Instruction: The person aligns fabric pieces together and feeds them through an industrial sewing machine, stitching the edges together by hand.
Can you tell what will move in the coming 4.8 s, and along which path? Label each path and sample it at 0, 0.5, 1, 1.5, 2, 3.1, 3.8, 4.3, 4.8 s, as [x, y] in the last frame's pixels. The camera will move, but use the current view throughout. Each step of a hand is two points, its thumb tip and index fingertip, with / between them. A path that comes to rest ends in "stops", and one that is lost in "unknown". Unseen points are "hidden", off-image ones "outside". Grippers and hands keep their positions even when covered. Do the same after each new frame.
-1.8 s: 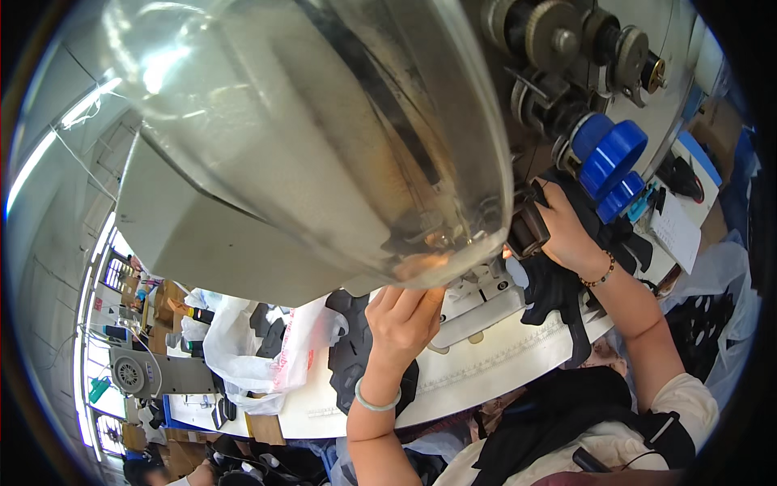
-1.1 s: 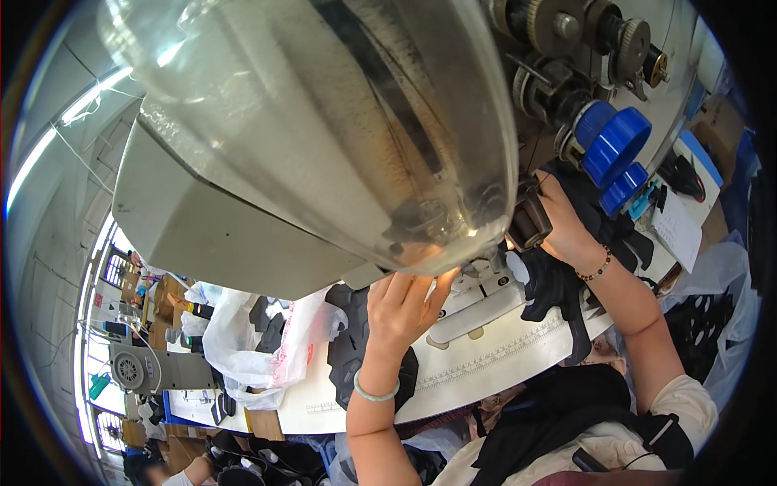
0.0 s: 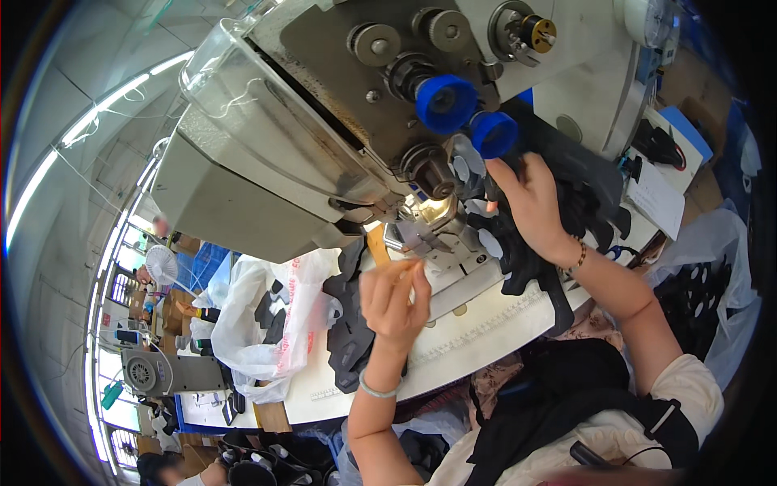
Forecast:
black shoe upper: [540, 143] [490, 144] [490, 144] hidden hidden hidden hidden hidden hidden
black shoe upper: [524, 247] [523, 209] [520, 211] [524, 204] [488, 223] [460, 266] [458, 272] [458, 275] [450, 277]
small dark gray fabric piece: [352, 255] [352, 255] [352, 255] [352, 255] [355, 254] [395, 240] stops
left hand: [421, 266]/[419, 258] [479, 238]/[483, 221] [478, 252]/[485, 236] [397, 282]/[409, 274] [360, 257]/[351, 244] [421, 298]/[421, 251] [417, 276]/[420, 241] [411, 276]/[418, 236] [411, 271]/[413, 239]
right hand: [482, 172]/[496, 189] [542, 388]/[548, 372] [529, 276]/[506, 265] [525, 258]/[485, 247] [492, 235]/[445, 233] [488, 232]/[441, 227] [491, 235]/[460, 223] [493, 231]/[459, 217] [485, 231]/[459, 211]

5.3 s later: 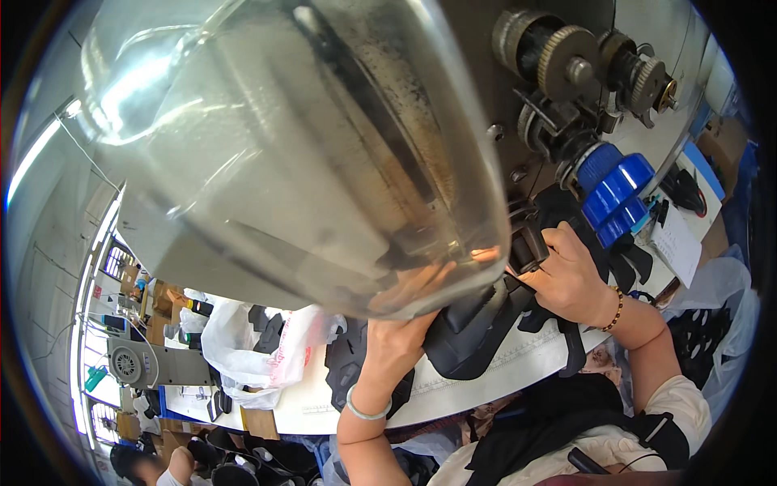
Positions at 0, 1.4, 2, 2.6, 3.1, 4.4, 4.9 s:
black shoe upper: [476, 316] [485, 315] [500, 297] [500, 288] [500, 288] [519, 306] [521, 316]
small dark gray fabric piece: [431, 273] [443, 281] [422, 280] [427, 277] [421, 301] [450, 276] [437, 279]
left hand: [437, 309]/[449, 277] [453, 320]/[466, 290] [464, 306]/[470, 267] [463, 299]/[469, 266] [490, 312]/[480, 267] [438, 299]/[461, 261] [436, 320]/[450, 271]
right hand: [523, 276]/[501, 252] [528, 262]/[501, 248] [529, 259]/[506, 249] [525, 265]/[502, 246] [523, 273]/[498, 246] [507, 265]/[489, 239] [503, 273]/[486, 242]

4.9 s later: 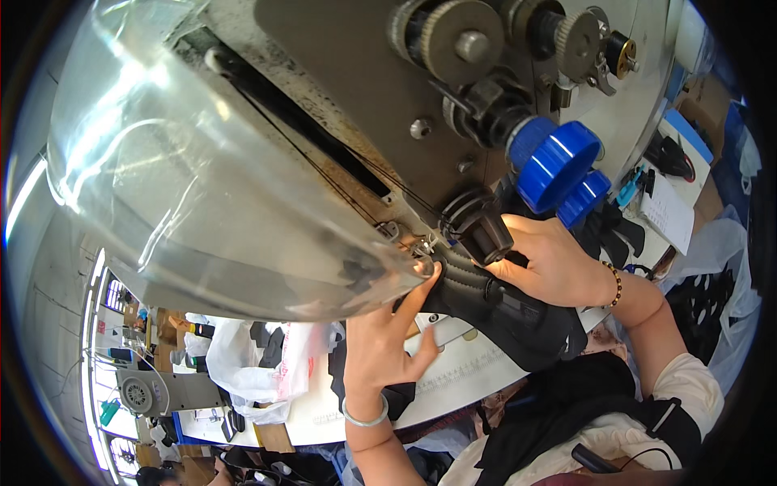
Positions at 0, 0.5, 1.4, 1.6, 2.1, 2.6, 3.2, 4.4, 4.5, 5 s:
black shoe upper: [510, 306] [508, 305] [506, 310] [506, 311] [487, 324] [492, 269] [496, 312] [497, 306] [492, 306] [497, 327]
small dark gray fabric piece: [419, 279] [426, 269] [425, 274] [424, 277] [419, 273] [414, 264] [425, 279] stops
left hand: [427, 319]/[433, 270] [412, 295]/[418, 265] [415, 304]/[432, 273] [412, 303]/[431, 271] [406, 296]/[418, 268] [409, 302]/[427, 264] [418, 291]/[425, 271] [405, 295]/[417, 271] stops
right hand: [486, 265]/[465, 236] [487, 259]/[465, 233] [483, 260]/[468, 234] [481, 258]/[468, 232] [469, 324]/[451, 295] [471, 324]/[467, 302] [479, 272]/[472, 243] [477, 262]/[467, 233] [475, 260]/[466, 231] [469, 293]/[466, 251]

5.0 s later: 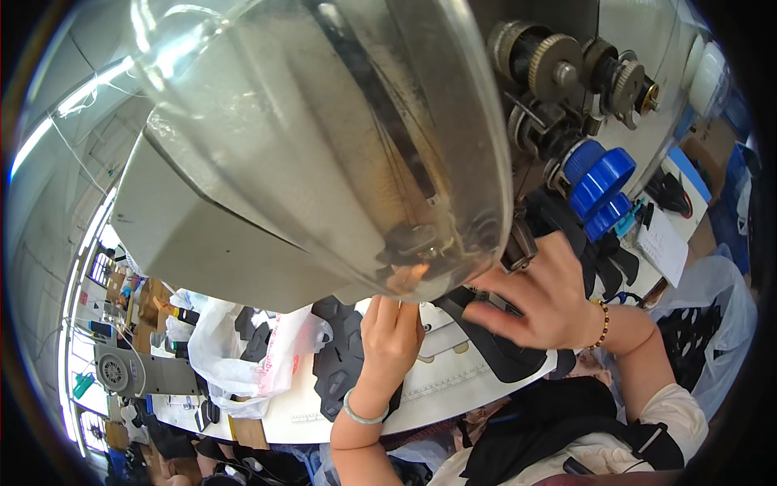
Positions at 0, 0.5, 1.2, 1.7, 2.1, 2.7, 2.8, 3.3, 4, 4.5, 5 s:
black shoe upper: [495, 338] [530, 283] [536, 253] [538, 252] [538, 244] [537, 214] [540, 211] [541, 205] [542, 204] stops
small dark gray fabric piece: [425, 286] hidden hidden hidden [401, 296] [427, 309] [429, 311] [431, 311] [432, 307] [430, 310] [435, 306]
left hand: [406, 298]/[417, 275] [407, 297]/[420, 277] [418, 292]/[411, 281] [419, 297]/[412, 283] [399, 304]/[409, 274] [408, 318]/[425, 281] [409, 317]/[427, 281] [411, 309]/[431, 279] [415, 309]/[431, 278] [421, 305]/[429, 277] [423, 300]/[432, 273]
right hand: [472, 302]/[475, 261] [471, 328]/[457, 292] [483, 313]/[466, 278] [488, 311]/[470, 280] [484, 303]/[468, 274] [495, 269]/[478, 259] [495, 268]/[477, 259] [493, 255]/[476, 254] [489, 255]/[476, 251] [485, 249]/[472, 231] [476, 253]/[472, 228]

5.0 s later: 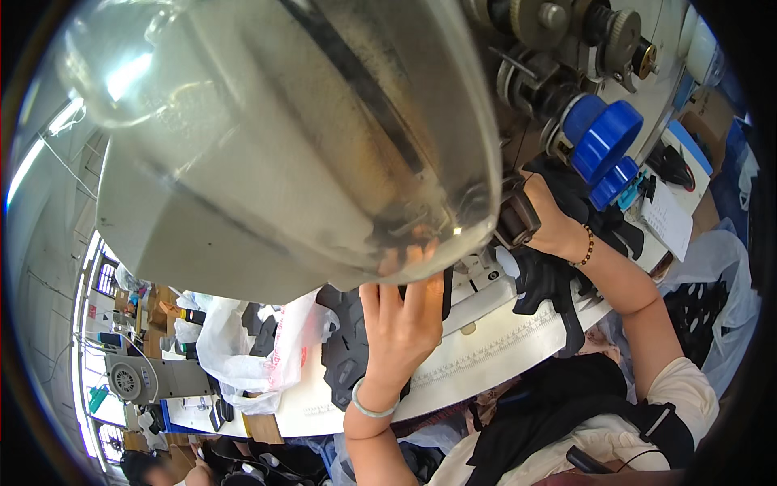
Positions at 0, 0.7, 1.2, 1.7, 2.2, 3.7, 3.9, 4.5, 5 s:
black shoe upper: [546, 176] [468, 270] [468, 274] [476, 269] [469, 262] [472, 292] [472, 285] [460, 277] [456, 274]
small dark gray fabric piece: [437, 289] [436, 295] [440, 296] [453, 292] [452, 288] [458, 303] [456, 292] [443, 286] [435, 267]
left hand: [425, 283]/[432, 255] [418, 304]/[434, 265] [418, 307]/[435, 262] [429, 301]/[448, 259] [431, 306]/[440, 254] [440, 293]/[450, 284] [439, 299]/[449, 273] [420, 285]/[438, 262] [426, 289]/[433, 263]
right hand: [476, 232]/[471, 207] [489, 226]/[468, 204] [472, 260]/[460, 239] [477, 259]/[464, 240] [472, 178]/[472, 201] [485, 288]/[479, 281] [486, 283]/[478, 274] [479, 281]/[467, 266] [478, 281]/[467, 270]

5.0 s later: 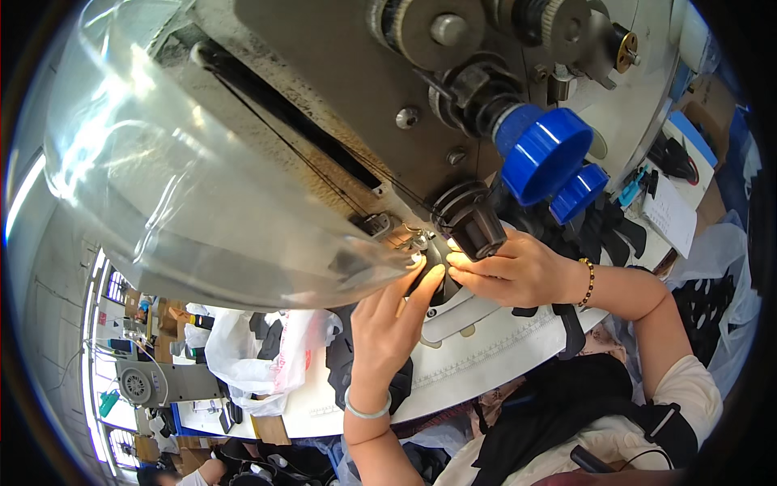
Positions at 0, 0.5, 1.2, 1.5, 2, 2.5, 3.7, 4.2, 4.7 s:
black shoe upper: [449, 279] [452, 281] [452, 275] [449, 273] [449, 273] [445, 261] [450, 263] [441, 264] [441, 261]
left hand: [420, 295]/[425, 269] [423, 297]/[432, 280] [418, 285]/[425, 269] [419, 283]/[423, 269] [419, 282]/[426, 267] [420, 291]/[429, 268] [417, 282]/[431, 267] [413, 289]/[423, 264] [418, 279]/[425, 259]

